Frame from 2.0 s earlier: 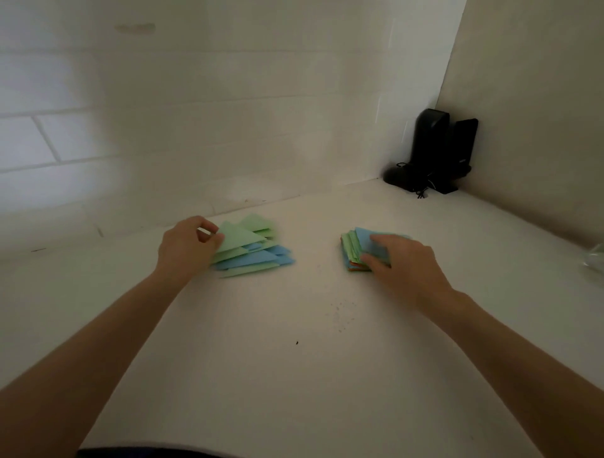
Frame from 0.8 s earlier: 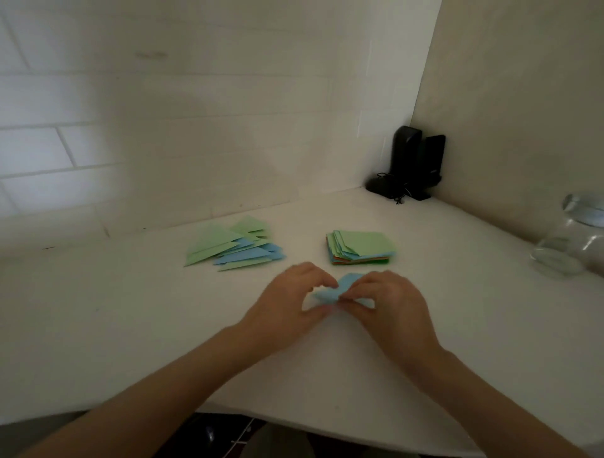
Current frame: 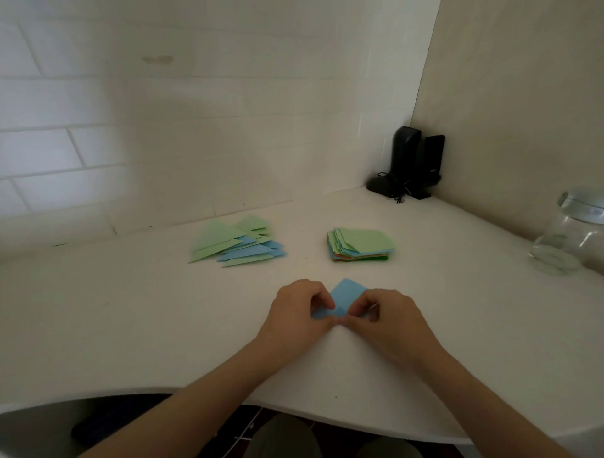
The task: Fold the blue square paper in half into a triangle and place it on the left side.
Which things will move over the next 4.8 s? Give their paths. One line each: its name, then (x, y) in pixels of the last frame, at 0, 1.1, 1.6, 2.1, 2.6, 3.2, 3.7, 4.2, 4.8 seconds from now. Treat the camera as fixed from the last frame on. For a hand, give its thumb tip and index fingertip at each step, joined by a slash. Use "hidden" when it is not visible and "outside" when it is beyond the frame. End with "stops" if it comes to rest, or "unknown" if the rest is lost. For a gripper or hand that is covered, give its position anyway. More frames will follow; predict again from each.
blue paper sheet: (345, 298) (348, 312) (349, 310) (351, 312) (343, 319) (334, 307) (334, 312) (337, 308) (191, 271)
left hand: (339, 316)/(331, 306) (332, 321)/(337, 319) (346, 313)/(338, 296) (329, 313)/(339, 313) (321, 314)/(331, 323) (323, 306)/(320, 304) (316, 306)/(315, 293) (344, 312)/(337, 285) (184, 266)/(181, 264)
right hand: (338, 318)/(352, 317) (354, 323)/(352, 322) (353, 324)/(367, 332) (360, 330)/(359, 306) (355, 316)/(349, 318) (334, 312)/(351, 318) (348, 319)/(351, 304) (350, 322)/(351, 307) (349, 247)/(351, 242)

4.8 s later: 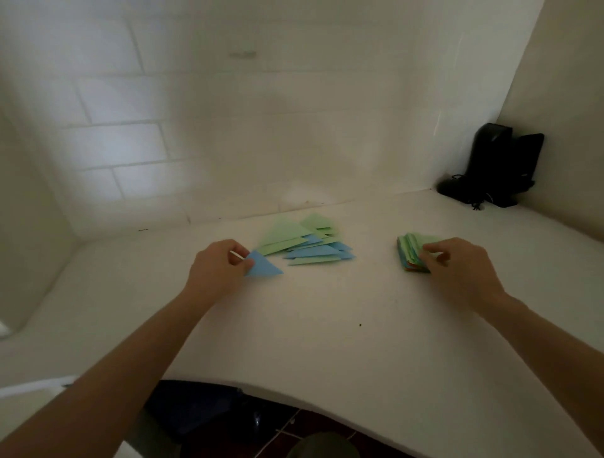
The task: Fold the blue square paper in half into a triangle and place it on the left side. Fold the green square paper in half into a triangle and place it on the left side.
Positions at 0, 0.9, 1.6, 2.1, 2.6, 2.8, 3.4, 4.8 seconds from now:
green paper sheet: (430, 245) (377, 273) (407, 313) (407, 313) (405, 319) (403, 319) (407, 321) (397, 325)
left hand: (252, 260)/(248, 258) (354, 295)/(356, 278) (394, 329)/(390, 332) (399, 338)/(393, 338) (391, 345)/(400, 332) (388, 347)/(402, 329) (396, 331)/(394, 333) (414, 345)/(385, 335)
right hand: (422, 255)/(424, 250) (380, 273)/(385, 279) (402, 338)/(413, 344) (401, 341)/(407, 337) (414, 348)/(411, 336) (398, 349)/(407, 343) (421, 343)/(422, 340) (407, 326)/(406, 321)

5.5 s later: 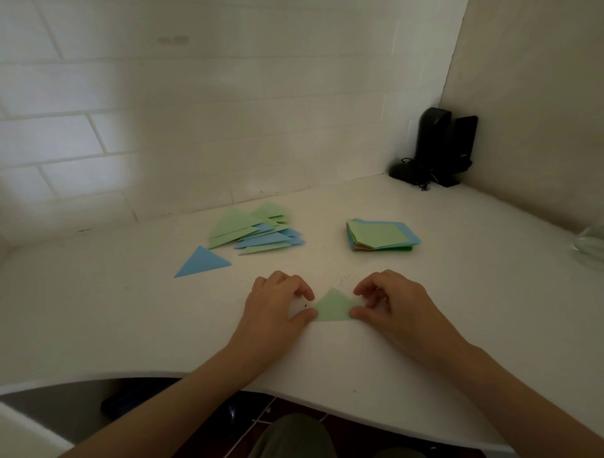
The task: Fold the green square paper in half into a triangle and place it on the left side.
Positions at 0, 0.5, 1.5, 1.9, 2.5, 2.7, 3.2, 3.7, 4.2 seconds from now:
green paper sheet: (333, 307) (336, 303) (359, 234) (352, 238) (240, 247) (204, 245) (205, 246) (191, 252) (191, 252)
green paper sheet: (378, 233) (378, 233) (378, 233) (378, 233) (312, 257) (300, 260) (303, 256) (308, 258) (319, 253)
stack of colored paper squares: (380, 238) (380, 238) (380, 238) (372, 241) (307, 261) (293, 263) (308, 260) stops
left hand: (317, 305)/(315, 294) (335, 308)/(331, 277) (346, 222)/(347, 234) (340, 232)/(341, 233) (231, 246)/(228, 249) (196, 243)/(191, 240) (214, 243)/(215, 227) (289, 270)/(298, 259) (304, 268)/(308, 249)
right hand: (350, 310)/(355, 295) (346, 314)/(358, 300) (397, 222)/(416, 217) (372, 236)/(388, 219) (318, 249)/(321, 231) (280, 268)/(294, 251) (287, 268)/(297, 258) (303, 272)/(305, 283) (324, 269)/(324, 272)

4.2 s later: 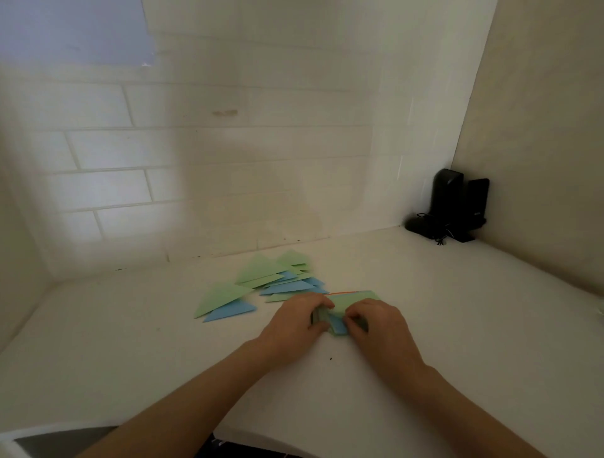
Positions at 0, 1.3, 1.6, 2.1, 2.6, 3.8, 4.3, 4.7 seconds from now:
green paper sheet: (343, 304) (295, 337) (295, 338) (279, 349) (281, 349) (290, 356) (276, 349) (275, 355)
left hand: (328, 318)/(332, 299) (285, 357)/(284, 350) (280, 360)/(285, 350) (269, 370)/(279, 352) (274, 366)/(268, 367) (283, 378)/(285, 369) (274, 349)/(261, 354) (261, 350)/(261, 341)
right hand: (348, 321)/(348, 323) (301, 359)/(299, 347) (292, 351)/(296, 352) (282, 346)/(285, 355) (289, 376)/(293, 373) (304, 345)/(287, 332) (277, 350)/(291, 351) (290, 356)/(293, 339)

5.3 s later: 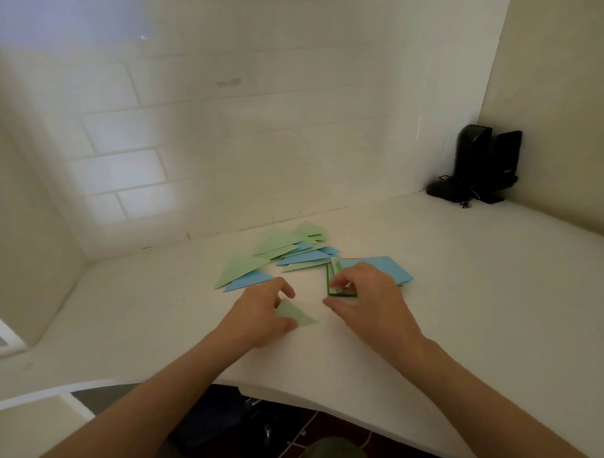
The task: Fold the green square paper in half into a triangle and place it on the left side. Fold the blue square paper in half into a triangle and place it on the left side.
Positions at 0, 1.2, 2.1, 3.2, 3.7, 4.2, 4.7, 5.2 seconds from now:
green paper sheet: (293, 314) (249, 266) (240, 267) stops
blue paper sheet: (385, 270) (336, 267) (323, 298) (311, 306) (309, 307) (310, 308) (317, 312) (313, 317)
left hand: (298, 317)/(296, 292) (244, 261)/(240, 255) (307, 326)/(298, 330) (287, 338)/(307, 317) (295, 326)/(293, 325) (305, 320)/(284, 318) (281, 324)/(312, 319) (313, 349)/(299, 335)
right hand: (324, 299)/(330, 284) (349, 282)/(346, 288) (304, 325)/(308, 325) (302, 328)/(306, 332) (317, 329)/(318, 334) (308, 327)/(324, 329) (328, 326)/(320, 301) (320, 325)/(314, 314)

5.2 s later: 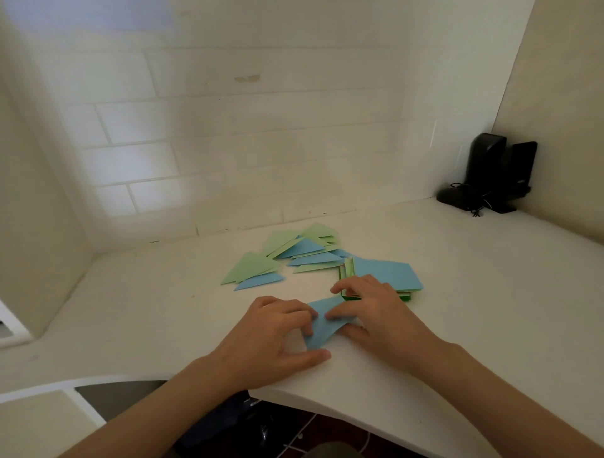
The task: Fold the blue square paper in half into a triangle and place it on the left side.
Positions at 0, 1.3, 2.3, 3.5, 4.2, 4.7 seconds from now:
blue paper sheet: (324, 320) (319, 316) (328, 320) (260, 255) (239, 253) (239, 253)
blue paper sheet: (389, 274) (389, 274) (384, 276) (333, 299) stops
left hand: (328, 353)/(312, 339) (295, 313)/(302, 304) (325, 319)/(308, 297) (253, 252)/(252, 248) (316, 315)/(315, 312) (319, 328)/(315, 325)
right hand: (333, 329)/(327, 317) (341, 328)/(343, 309) (374, 300)/(373, 286) (330, 329)/(332, 334) (319, 333)/(324, 334) (318, 332)/(324, 325)

